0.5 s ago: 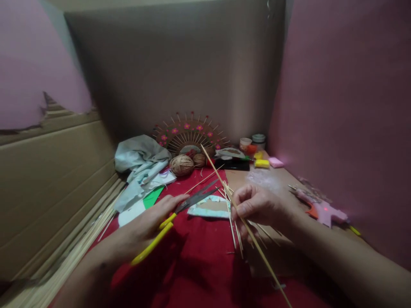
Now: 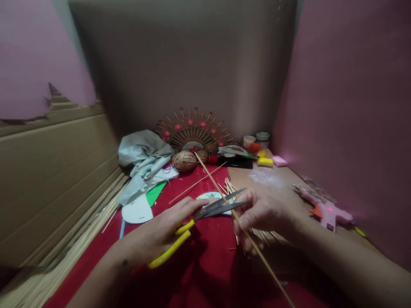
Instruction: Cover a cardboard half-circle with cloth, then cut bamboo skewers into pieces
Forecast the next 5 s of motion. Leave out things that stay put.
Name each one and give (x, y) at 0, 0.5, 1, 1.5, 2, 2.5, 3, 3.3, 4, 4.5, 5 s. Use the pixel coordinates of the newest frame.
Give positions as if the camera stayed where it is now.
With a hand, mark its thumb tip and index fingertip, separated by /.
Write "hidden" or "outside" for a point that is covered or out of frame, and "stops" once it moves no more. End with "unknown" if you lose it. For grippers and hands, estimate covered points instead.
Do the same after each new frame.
yellow and red handled scissors: (191, 223) (193, 228) (192, 229) (190, 229) (189, 228) (181, 212) (185, 211) (188, 216) (192, 218) (190, 227) (194, 221)
long bamboo skewer: (236, 217) (237, 223) (235, 220) (234, 218) (235, 219) (236, 208) (234, 207) (233, 208) (234, 204) (231, 211) (235, 206)
left hand: (196, 230)/(212, 201) (200, 237)/(219, 208) (201, 241)/(217, 219) (196, 236)/(209, 227) (189, 238)/(204, 233) (179, 226)/(185, 224) (182, 223)/(194, 217) (185, 228)/(203, 214) (188, 228)/(208, 208) (199, 228)/(212, 210) (189, 230)/(210, 210)
right hand: (240, 226)/(237, 234) (244, 233)/(242, 242) (244, 233)/(241, 240) (239, 227)/(237, 236) (236, 221)/(235, 228) (230, 177)/(234, 182) (216, 197)/(217, 201) (216, 195)/(224, 210) (216, 195)/(225, 206) (231, 208)/(229, 214) (218, 195)/(225, 202)

